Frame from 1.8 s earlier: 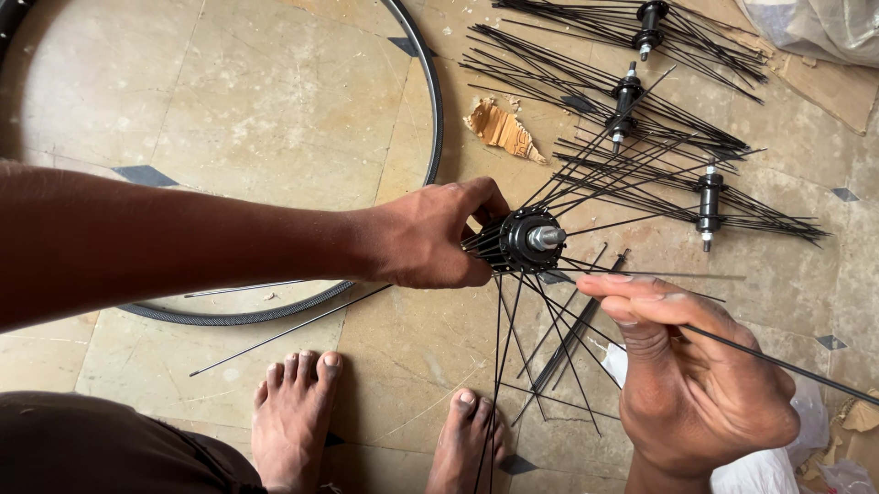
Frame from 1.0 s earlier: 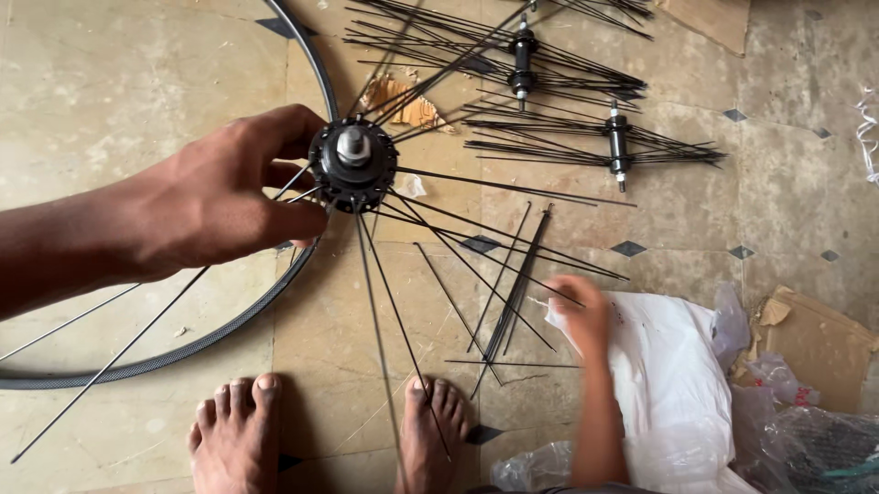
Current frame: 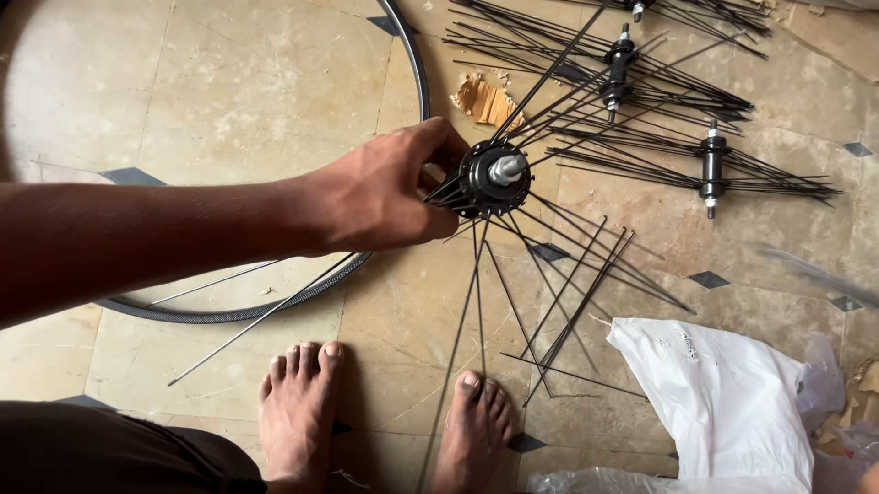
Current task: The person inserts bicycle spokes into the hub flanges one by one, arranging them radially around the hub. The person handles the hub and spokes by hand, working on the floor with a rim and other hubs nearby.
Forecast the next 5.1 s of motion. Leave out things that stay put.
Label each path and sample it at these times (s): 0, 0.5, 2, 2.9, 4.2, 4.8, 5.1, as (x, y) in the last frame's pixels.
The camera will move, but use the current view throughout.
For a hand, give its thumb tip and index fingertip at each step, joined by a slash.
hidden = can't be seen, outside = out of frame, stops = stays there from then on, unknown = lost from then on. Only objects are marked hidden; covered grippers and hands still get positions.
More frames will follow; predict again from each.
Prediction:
black bicycle hub with spokes: (494, 178) (501, 172) (530, 202) (530, 195) (548, 180) (572, 191) (609, 149)
left hand: (445, 225)/(463, 159) (457, 224)/(463, 164) (479, 249)/(489, 199) (482, 238)/(487, 194) (516, 172)/(577, 108) (517, 224)/(565, 172) (579, 188)/(579, 140)

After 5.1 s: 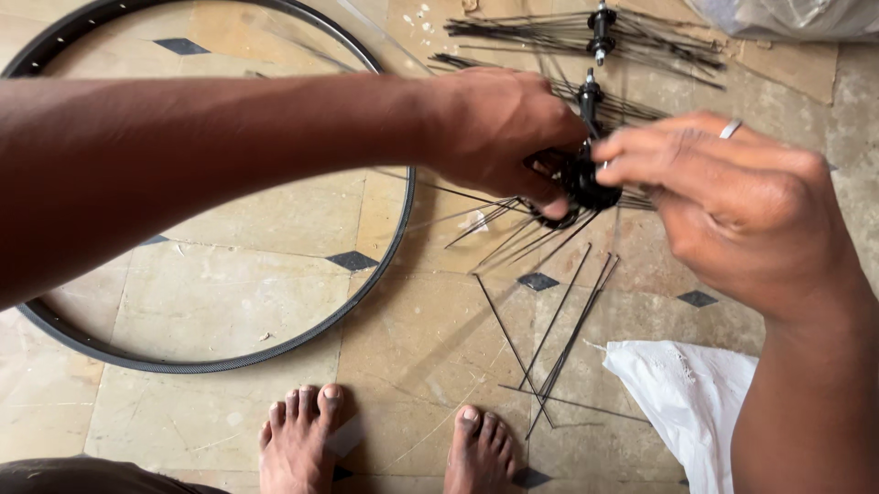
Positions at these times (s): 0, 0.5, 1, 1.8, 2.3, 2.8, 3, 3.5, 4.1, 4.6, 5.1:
black bicycle hub with spokes: (580, 181) (525, 157) (530, 143) (509, 161) (513, 218) (525, 215) (523, 217) (537, 209) (554, 191) (566, 200) (566, 201)
small bunch of black spokes: (574, 340) (574, 340) (556, 320) (594, 296) (790, 273) (753, 253) (729, 236) (686, 209) (648, 198) (641, 190) (636, 190)
left hand: (558, 218)/(554, 174) (499, 179)/(475, 147) (502, 176)/(469, 137) (490, 202)/(455, 167) (478, 247)/(464, 211) (494, 245)/(479, 211) (489, 247)/(480, 207) (503, 243)/(489, 202) (523, 229)/(510, 190) (535, 242)/(522, 191) (535, 244)/(515, 195)
right hand: (650, 170)/(613, 163) (597, 334)/(600, 330) (543, 320)/(568, 315) (573, 301)/(578, 307) outside (829, 280)/(833, 261) (773, 247)/(782, 236) (665, 210)/(673, 194) (633, 211)/(647, 196) (659, 190)/(683, 178) (658, 187)/(678, 183)

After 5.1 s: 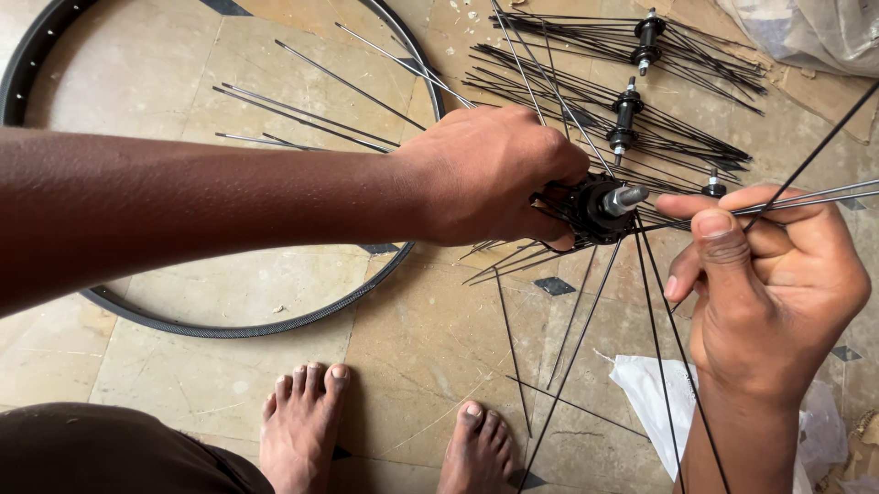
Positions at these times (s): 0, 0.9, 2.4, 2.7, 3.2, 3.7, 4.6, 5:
black bicycle hub with spokes: (603, 210) (607, 214) (610, 195) (614, 197) (618, 204) (604, 180) (568, 130) (560, 109)
small bunch of black spokes: (755, 207) (760, 200) (774, 263) (765, 263) (769, 258) hidden hidden hidden
left hand: (566, 250)/(550, 198) (574, 252)/(562, 205) (587, 193)/(552, 228) (590, 197)/(556, 230) (590, 203)/(564, 236) (572, 176)/(562, 209) (539, 151)/(537, 181) (533, 120)/(511, 161)
right hand: (704, 207)/(724, 205) (704, 201)/(724, 205) (713, 236)/(736, 233) (735, 228)/(735, 238) (685, 228)/(702, 225) (511, 306)/(517, 270) (615, 386)/(607, 352) (512, 381)/(531, 359)

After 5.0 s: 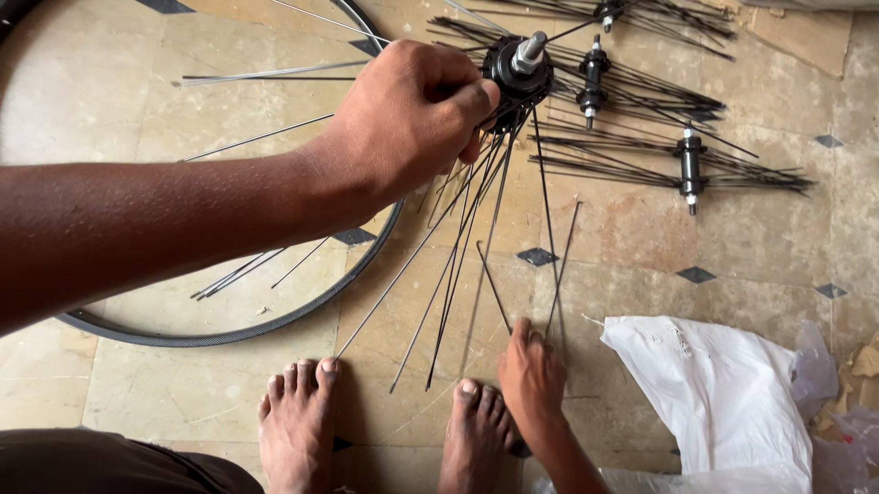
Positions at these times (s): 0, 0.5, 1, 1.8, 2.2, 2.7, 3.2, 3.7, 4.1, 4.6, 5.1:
black bicycle hub with spokes: (516, 74) (524, 82) (513, 106) (528, 128) (536, 133) (578, 161) (595, 160) (588, 151) (525, 99) (527, 121) (540, 121)
single black spoke: (505, 318) (659, 290) (711, 327) hidden hidden hidden (643, 241) hidden hidden hidden hidden
single black spoke: (562, 272) (562, 272) (562, 272) (562, 272) (562, 272) (562, 272) (562, 272) (562, 272) (562, 272) (546, 308) (745, 277)
left hand: (490, 89)/(474, 134) (493, 100)/(474, 151) (479, 115)/(471, 161) (492, 134)/(476, 173) (501, 137)/(494, 172) (543, 170)/(524, 202) (563, 172)/(551, 195) (550, 167)/(545, 195) (485, 119)/(480, 156) (496, 135)/(477, 174) (508, 136)/(491, 170)
right hand: (511, 355)/(527, 331) (640, 308)/(643, 293) (818, 349)/(810, 335) (666, 291)/(671, 267) (764, 312)/(767, 302) (720, 262)/(696, 259) (634, 199)/(645, 211) (627, 257)/(675, 198) (605, 308)/(608, 292) (555, 292)/(569, 276) (748, 304)/(741, 294)

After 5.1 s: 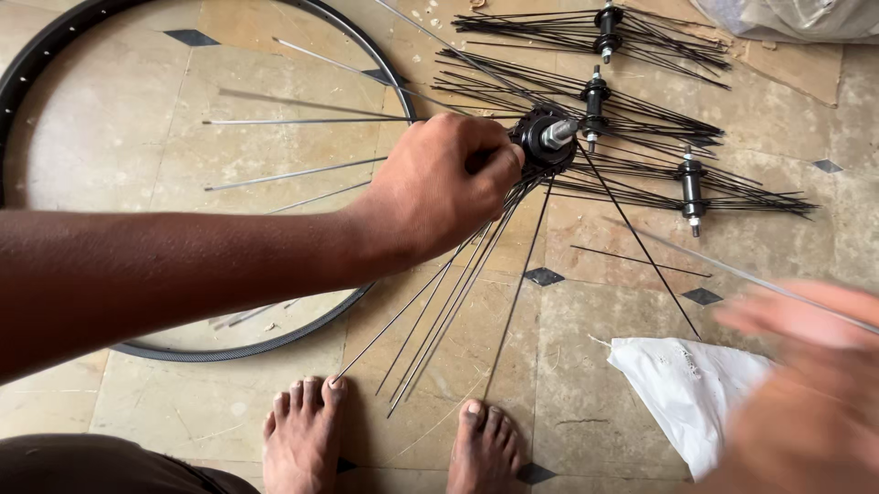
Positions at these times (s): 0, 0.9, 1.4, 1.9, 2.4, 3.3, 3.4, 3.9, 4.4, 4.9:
black bicycle hub with spokes: (544, 143) (560, 165) (560, 165) (570, 167) (569, 167) (680, 28) (677, 31) outside outside (877, 113)
single black spoke: hidden (709, 238) (696, 288) (689, 236) (682, 237) hidden hidden hidden hidden hidden
left hand: (513, 156)/(497, 189) (532, 178)/(520, 198) (532, 177)/(522, 202) (541, 180)/(532, 198) (538, 180)/(533, 198) (649, 110)/(568, 101) (639, 121)/(568, 106) (638, 69)/(577, 77) outside (798, 174)/outside
right hand: (754, 321)/(747, 312) (633, 219)/(633, 214) (664, 208)/(657, 196) (621, 216)/(625, 217) (618, 224)/(621, 219) (630, 251)/(662, 204) (546, 255)/(609, 179) (477, 153)/(515, 79) (657, 47)/(688, 30) outside

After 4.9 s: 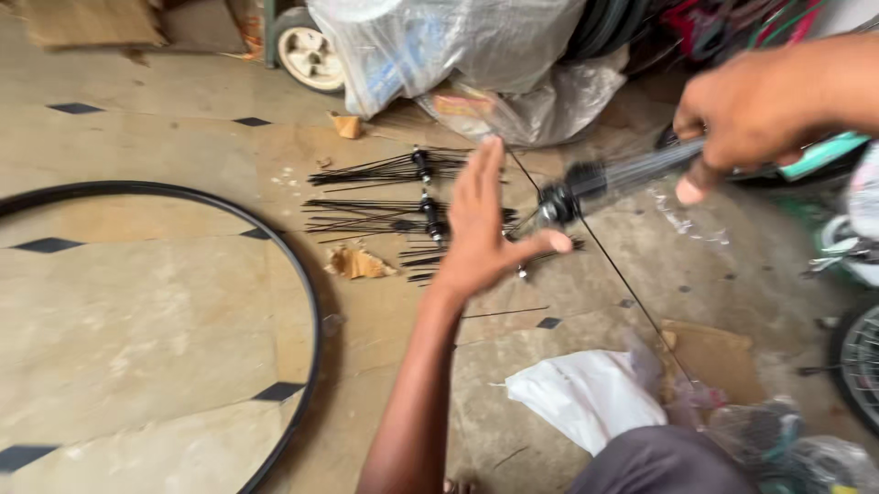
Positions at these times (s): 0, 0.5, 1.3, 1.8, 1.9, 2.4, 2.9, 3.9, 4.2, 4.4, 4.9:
black bicycle hub with spokes: (570, 195) (534, 182) (516, 190) (432, 166) (412, 162) (326, 117) (303, 115) (337, 135) (342, 141) (348, 147) (357, 158)
left hand: (551, 235)/(484, 140) (595, 238)/(499, 158) (523, 250)/(500, 202) (398, 136)/(391, 133) (381, 118)/(376, 113) (268, 87)/(256, 62) (248, 66)/(231, 58) (295, 110)/(277, 55) unknown
right hand: (683, 201)/(722, 159) (679, 150)/(686, 120) (682, 136)/(671, 111) (440, 256)/(418, 203) (418, 222)/(391, 167) (332, 157)/(321, 130) (321, 184)/(334, 132) (352, 205)/(345, 130) (300, 218)/(291, 180) (290, 220)/(294, 198) (502, 234)/(514, 226)

